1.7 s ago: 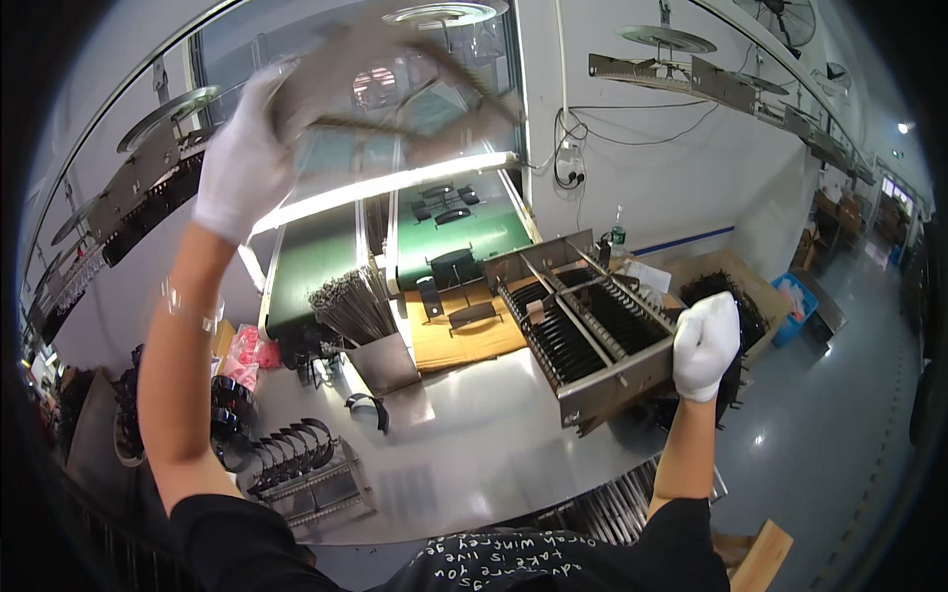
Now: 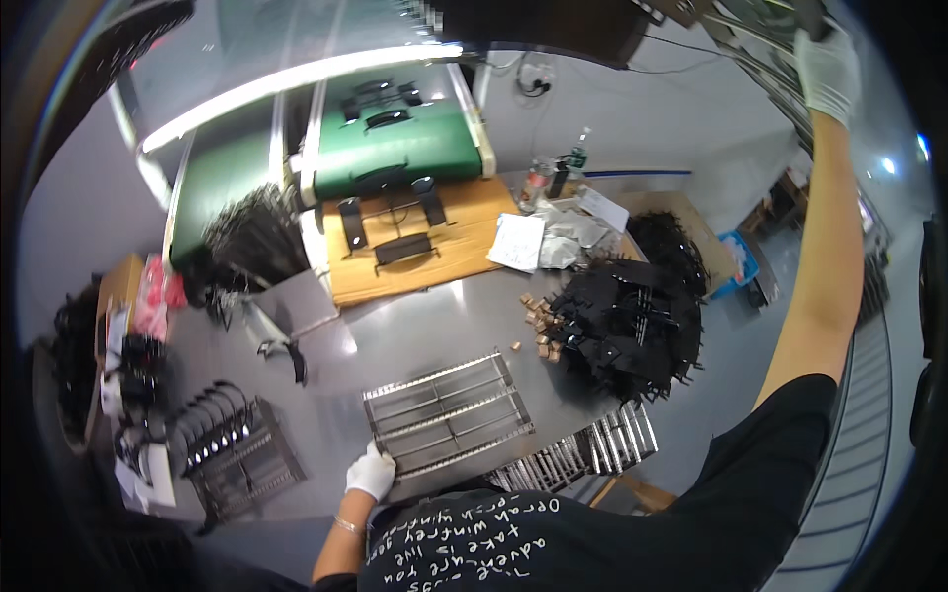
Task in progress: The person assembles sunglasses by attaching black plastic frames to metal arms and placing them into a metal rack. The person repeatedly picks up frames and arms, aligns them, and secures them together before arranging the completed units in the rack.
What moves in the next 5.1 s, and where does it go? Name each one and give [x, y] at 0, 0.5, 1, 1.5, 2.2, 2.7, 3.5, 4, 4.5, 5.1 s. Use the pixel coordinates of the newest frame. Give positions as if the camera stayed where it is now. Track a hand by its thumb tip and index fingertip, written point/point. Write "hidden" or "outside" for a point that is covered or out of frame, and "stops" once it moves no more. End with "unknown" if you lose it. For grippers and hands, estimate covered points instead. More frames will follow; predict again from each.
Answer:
slotted metal rack: [755, 52] [592, 242] [435, 399] [445, 401] stops
black plastic sprue with lenses: [393, 218] [393, 218] [393, 218] [389, 211] [183, 399] [215, 457] [229, 455] [247, 458] [229, 466] [277, 493]
curved black lens: hidden hidden hidden hidden [426, 398] [398, 397] [370, 399] [368, 411] [367, 422] [367, 422]
curved black lens: hidden hidden hidden hidden hidden [257, 416] [270, 422] [301, 401] [404, 389] hidden
curved black lens: hidden hidden hidden hidden hidden [168, 388] [175, 386] [181, 373] [218, 394] [328, 412]
curved black lens: hidden hidden hidden hidden hidden hidden hidden hidden [157, 456] [207, 419]
left hand: [387, 454]/[372, 444] [374, 445]/[356, 425] [385, 445]/[371, 428] [337, 427]/[327, 399] [192, 419]/[156, 362] [200, 453]/[187, 410] [212, 448]/[200, 408] [221, 458]/[205, 405] [197, 453]/[220, 408] [260, 465]/[319, 458]
right hand: [809, 25]/[822, 23] [675, 169]/[680, 152] [515, 330]/[527, 330] [418, 242]/[422, 246] [430, 372]/[410, 385] [396, 371]/[384, 377] [358, 399]/[375, 400] [327, 433]/[323, 354] [411, 372]/[395, 388] [335, 463]/[323, 389]

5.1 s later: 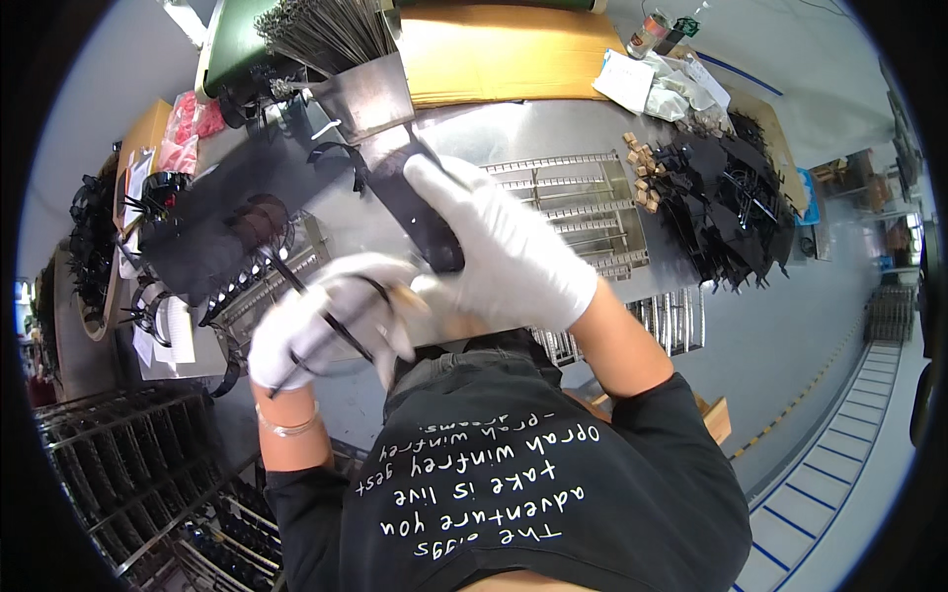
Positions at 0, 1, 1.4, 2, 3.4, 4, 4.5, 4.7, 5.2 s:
slotted metal rack: [575, 225] [575, 225] [575, 225] [575, 225] [575, 225] [545, 237] [510, 142] stops
slotted metal rack: [560, 218] [560, 218] [560, 218] [560, 218] [546, 222] [393, 181] [463, 278] [496, 294] [529, 275]
black plastic sprue with lenses: [335, 321] [318, 324] [324, 334] [316, 340] hidden hidden hidden hidden hidden
black plastic sprue with lenses: hidden hidden hidden hidden hidden hidden [746, 197] [739, 195] [703, 164]
curved black lens: [416, 207] [486, 192] [484, 202] [480, 223] hidden hidden hidden hidden hidden
curved black lens: [237, 215] [260, 222] [389, 212] [534, 172] hidden hidden hidden hidden hidden
left hand: [314, 277]/[398, 269] [306, 291]/[344, 271] [351, 321]/[374, 322] [317, 287]/[336, 296] [461, 239]/[449, 224] [307, 278]/[311, 264] [387, 335]/[392, 320] [426, 320]/[419, 295] [506, 209]/[497, 134]
right hand: [417, 277]/[421, 169] [485, 181]/[469, 192] [433, 260]/[429, 165] [518, 205]/[539, 157] [455, 244]/[468, 214] [575, 225]/[578, 209] [626, 130]/[631, 136] [757, 193]/[760, 197] [706, 168]/[702, 156]

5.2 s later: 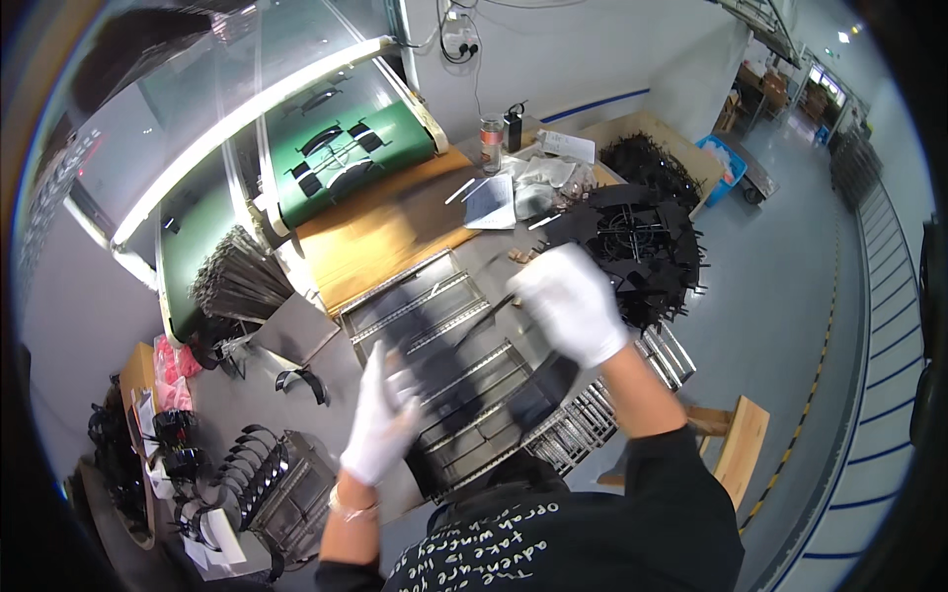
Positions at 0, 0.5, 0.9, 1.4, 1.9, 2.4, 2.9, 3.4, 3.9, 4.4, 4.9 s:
black plastic sprue with lenses: [496, 303] [302, 415] [267, 503] [326, 501] [312, 520] [330, 504] [350, 518] [343, 523] [393, 536] hidden hidden
curved black lens: hidden hidden [301, 446] [400, 446] [426, 420] hidden hidden hidden hidden hidden hidden
curved black lens: hidden hidden hidden [272, 421] [288, 446] [321, 425] [450, 411] hidden hidden hidden hidden
curved black lens: hidden hidden hidden [262, 524] [228, 508] [242, 483] [292, 476] [432, 409] hidden hidden hidden
curved black lens: hidden hidden hidden hidden hidden hidden hidden [294, 452] [441, 470] [434, 416] hidden
left hand: [404, 395]/[375, 343] [322, 417]/[301, 370] [250, 505]/[229, 466] [300, 499]/[308, 460] [277, 513]/[295, 468] [308, 484]/[329, 452] [300, 501]/[354, 475] [331, 501]/[351, 491] [410, 520]/[425, 535] [288, 377]/[297, 336] [425, 461]/[448, 462]
right hand: [529, 284]/[517, 278] [436, 434]/[412, 406] [420, 411]/[419, 411] [397, 476]/[381, 418] [424, 419]/[422, 407] [416, 461]/[413, 393] [447, 397]/[443, 424] [426, 408]/[428, 407] [448, 477]/[412, 450] [429, 412]/[431, 410] [523, 336]/[520, 326]

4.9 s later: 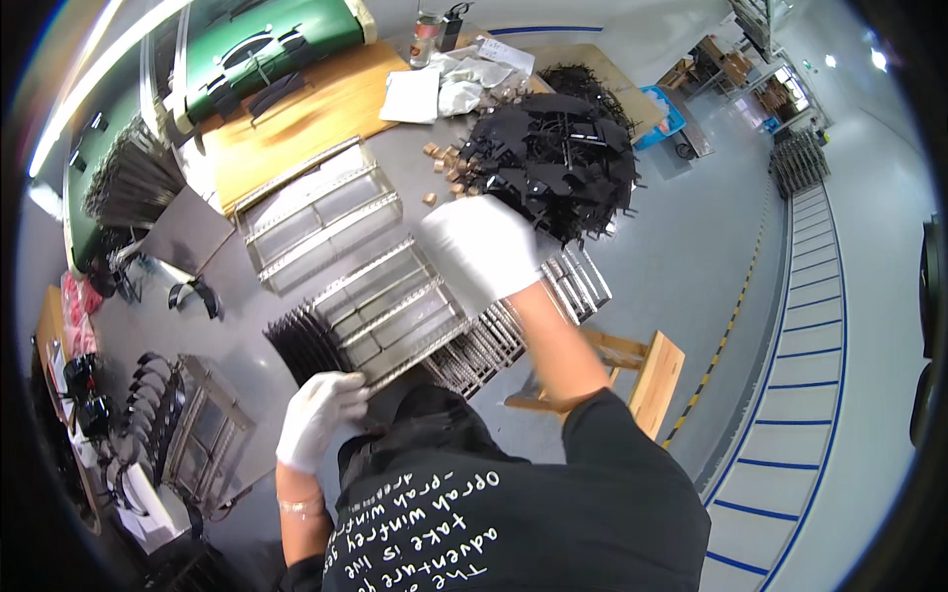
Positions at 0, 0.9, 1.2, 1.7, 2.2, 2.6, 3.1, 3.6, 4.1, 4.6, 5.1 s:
black plastic sprue with lenses: [551, 155] [493, 152] [277, 299] [163, 407] [192, 443] [208, 425] [194, 439] [223, 436] [281, 449] [232, 424] [309, 456]
curved black lens: hidden hidden [357, 292] [377, 303] [358, 301] hidden hidden hidden hidden hidden hidden
curved black lens: hidden hidden hidden [189, 321] [220, 381] [242, 356] [391, 293] [347, 310] hidden hidden hidden
curved black lens: hidden hidden hidden hidden [120, 386] [125, 346] [158, 352] [191, 345] [361, 370] [352, 305] hidden
curved black lens: hidden hidden hidden hidden hidden [168, 501] [137, 472] [143, 447] [234, 403] [178, 330] [372, 331]
left hand: [325, 375]/[351, 377] [331, 311]/[319, 271] [273, 257]/[266, 215] [170, 427]/[137, 362] [171, 443]/[152, 399] [184, 426]/[173, 373] [162, 430]/[165, 381] [195, 424]/[206, 371] [290, 459]/[323, 418] [198, 397]/[250, 379] [326, 435]/[342, 448]
right hand: [442, 231]/[438, 221] [509, 147]/[500, 139] [377, 301]/[374, 234] [383, 284]/[366, 329] [350, 294]/[343, 291] [325, 366]/[315, 287] [395, 287]/[385, 311] [346, 308]/[349, 293] [363, 398]/[324, 352] [347, 301]/[353, 288] [370, 359]/[344, 302]

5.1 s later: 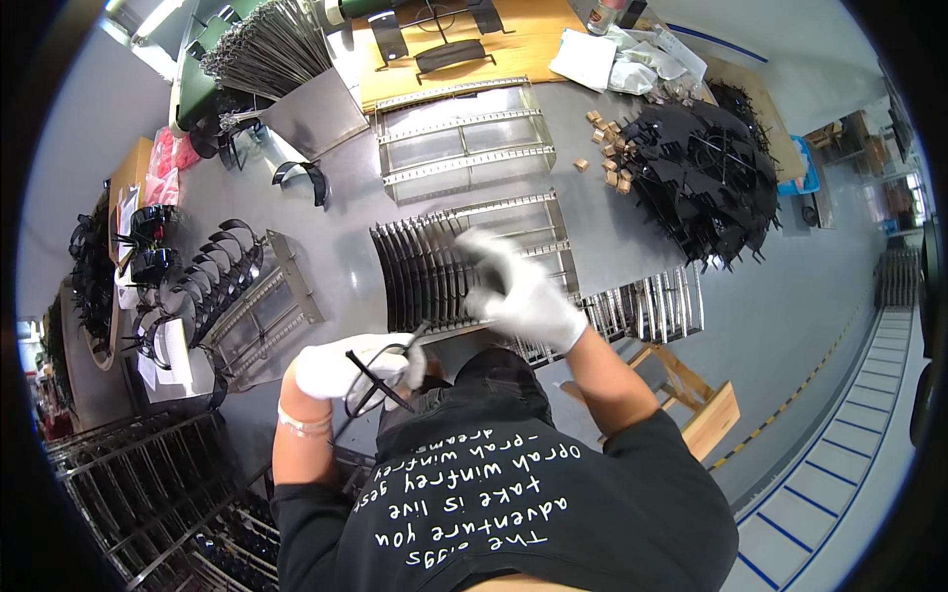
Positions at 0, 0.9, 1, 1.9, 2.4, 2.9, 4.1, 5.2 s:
black plastic sprue with lenses: hidden [714, 156] [714, 156] [478, 188] [292, 291] [310, 341] [334, 319] [351, 356]
curved black lens: hidden hidden hidden [538, 194] [509, 231] [479, 245] hidden hidden
curved black lens: hidden hidden hidden hidden [343, 212] [365, 239] [499, 249] hidden
curved black lens: hidden hidden hidden hidden hidden [213, 233] [331, 202] [489, 235]
curved black lens: hidden hidden hidden hidden hidden hidden [204, 299] [293, 244]
left hand: [406, 366]/[414, 382] [453, 282]/[473, 306] [447, 277]/[468, 300] [553, 182]/[483, 99] [276, 309]/[242, 239] [264, 334]/[237, 266] [298, 307]/[326, 250] [327, 328]/[364, 319]
right hand: [474, 301]/[465, 236] [534, 235]/[546, 208] [581, 220]/[588, 197] [540, 247]/[542, 179] [523, 218]/[500, 236] [477, 230]/[476, 221] [481, 258]/[501, 223] [492, 227]/[486, 222]

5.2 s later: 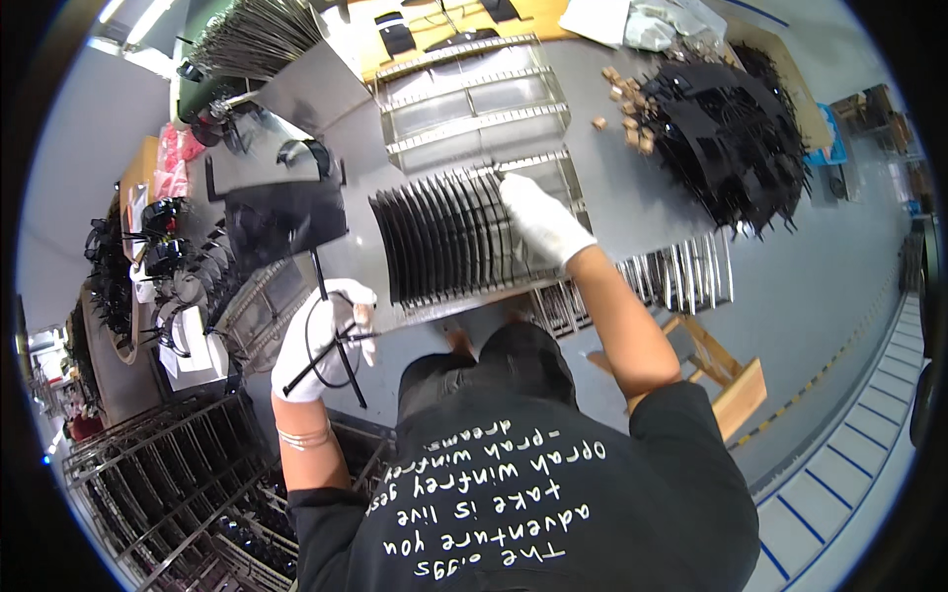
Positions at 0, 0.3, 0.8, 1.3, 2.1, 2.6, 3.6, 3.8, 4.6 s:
black plastic sprue with lenses: [338, 339] [383, 346] [390, 286] hidden hidden hidden hidden hidden hidden
black plastic sprue with lenses: [447, 18] [447, 18] [447, 18] [447, 18] outside [415, 81] [428, 263] [330, 297] [470, 324]
curved black lens: [286, 221] [441, 209] [536, 196] [516, 199] hidden hidden hidden hidden hidden
curved black lens: hidden hidden hidden hidden hidden hidden [517, 193] [525, 212] hidden
curved black lens: hidden hidden hidden hidden hidden hidden [358, 94] [330, 125] [542, 233]
left hand: [323, 306]/[365, 294] [404, 322]/[446, 320] [367, 243]/[394, 257] [489, 203]/[505, 220] [318, 219]/[325, 195] [455, 64]/outside [372, 257]/[396, 170] [287, 278]/[324, 208] [430, 304]/[527, 274]
right hand: [506, 191]/[501, 185] [467, 268]/[467, 165] [547, 183]/[528, 193] [504, 215]/[525, 181] outside [498, 149]/[469, 106] [498, 239]/[496, 141] [566, 204]/[554, 158] [528, 288]/[479, 196]

